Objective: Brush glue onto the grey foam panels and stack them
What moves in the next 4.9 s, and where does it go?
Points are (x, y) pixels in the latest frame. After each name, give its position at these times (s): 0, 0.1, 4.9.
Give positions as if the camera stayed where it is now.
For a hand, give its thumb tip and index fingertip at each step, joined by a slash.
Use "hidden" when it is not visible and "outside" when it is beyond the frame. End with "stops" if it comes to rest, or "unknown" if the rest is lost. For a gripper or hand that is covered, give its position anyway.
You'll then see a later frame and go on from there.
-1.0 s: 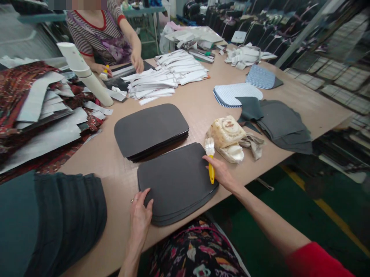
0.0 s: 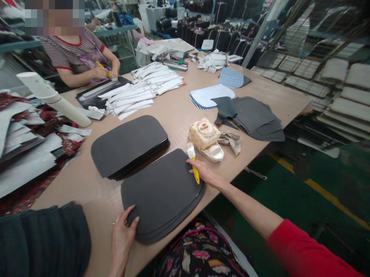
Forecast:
grey foam panel: (160, 191) (160, 191) (141, 199)
left hand: (137, 215)/(134, 207) (137, 215)/(134, 207) (124, 218)/(120, 210)

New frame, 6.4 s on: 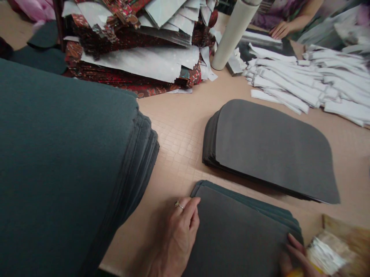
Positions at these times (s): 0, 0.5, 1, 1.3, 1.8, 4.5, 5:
yellow-handled glue brush: hidden (307, 268) (306, 266) (265, 246) (305, 259) (310, 267) (311, 263)
grey foam panel: (238, 240) (240, 255) (242, 264) (251, 275) (246, 266) (236, 262) (236, 270)
left hand: (192, 208)/(202, 200) (195, 207)/(205, 195) (221, 225)/(233, 208) (222, 223)/(233, 210) (210, 200)/(215, 185) (188, 219)/(196, 215) (188, 216)/(198, 208)

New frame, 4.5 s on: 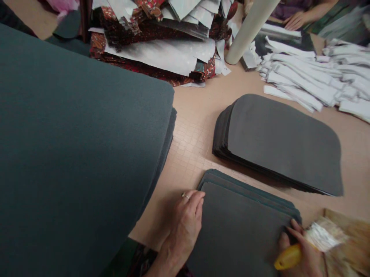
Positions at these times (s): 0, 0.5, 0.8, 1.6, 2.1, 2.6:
yellow-handled glue brush: (306, 246) (308, 243) (307, 243) (261, 220) (265, 220) (272, 226)
grey foam panel: (240, 237) (240, 242) (248, 244) (257, 251) stops
left hand: (199, 199)/(206, 196) (199, 196)/(208, 191) (200, 202)/(225, 187) (210, 198)/(227, 187) (215, 192)/(229, 181) (249, 220)/(252, 198)
right hand: (281, 234)/(284, 230) (282, 234)/(285, 227) (282, 232)/(285, 225) (248, 214)/(246, 207) (252, 216)/(252, 206) (257, 224)/(256, 214)

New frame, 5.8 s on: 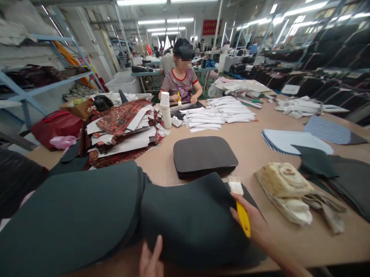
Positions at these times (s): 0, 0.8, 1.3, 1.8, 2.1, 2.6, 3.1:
yellow-handled glue brush: (240, 205) (269, 206) (220, 149) (181, 156) (178, 134) (187, 127) (205, 125)
dark green fabric panel: (194, 219) (221, 213) (214, 194) stops
left hand: (160, 242)/(157, 224) (185, 221)/(175, 207) (207, 177)/(206, 166) (206, 172)/(205, 163) stops
right hand: (230, 207)/(226, 196) (263, 211)/(259, 202) (212, 147)/(209, 149) (175, 158)/(177, 160) (172, 136)/(175, 138) (181, 128)/(181, 130) (201, 128)/(201, 128)

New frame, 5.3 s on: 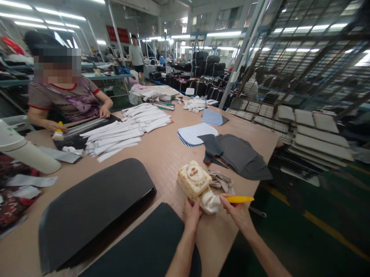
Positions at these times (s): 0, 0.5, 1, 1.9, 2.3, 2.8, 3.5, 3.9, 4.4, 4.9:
yellow-handled glue brush: (229, 200) (230, 196) (223, 182) (224, 185) (226, 186) (229, 194) (228, 205) (233, 201) (232, 191) (247, 187)
cream-colored glue jug: hidden (196, 182) (194, 170) stops
right hand: (221, 196)/(220, 196) (221, 192)/(220, 193) (216, 179)/(215, 182) (218, 183)/(218, 183) (218, 183)/(217, 182) (221, 192)/(222, 187) (223, 205)/(222, 199) (224, 196)/(225, 190) (226, 192)/(225, 186) (236, 186)/(236, 182)

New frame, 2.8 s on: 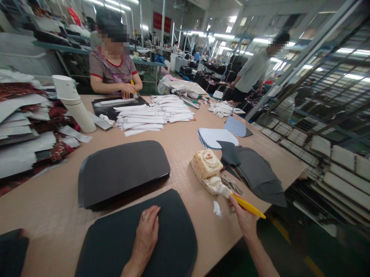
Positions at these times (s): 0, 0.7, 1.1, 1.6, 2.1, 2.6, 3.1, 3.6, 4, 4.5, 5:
yellow-handled glue brush: (240, 202) (237, 211) (243, 209) (244, 200) (261, 202) (243, 202) (230, 212) (223, 213) (243, 226) (246, 215) (229, 216)
beige rag: (232, 186) (232, 186) (232, 186) (232, 186) (232, 186) (231, 197) (220, 206) (215, 209) (225, 222) (224, 213) (217, 212)
right hand: (233, 197)/(234, 193) (231, 209)/(231, 204) (236, 201)/(236, 197) (238, 199)/(237, 193) (250, 196)/(249, 193) (234, 203)/(233, 195) (223, 215)/(220, 208) (220, 220)/(214, 210) (234, 228)/(233, 218) (232, 213)/(234, 210) (228, 221)/(222, 206)

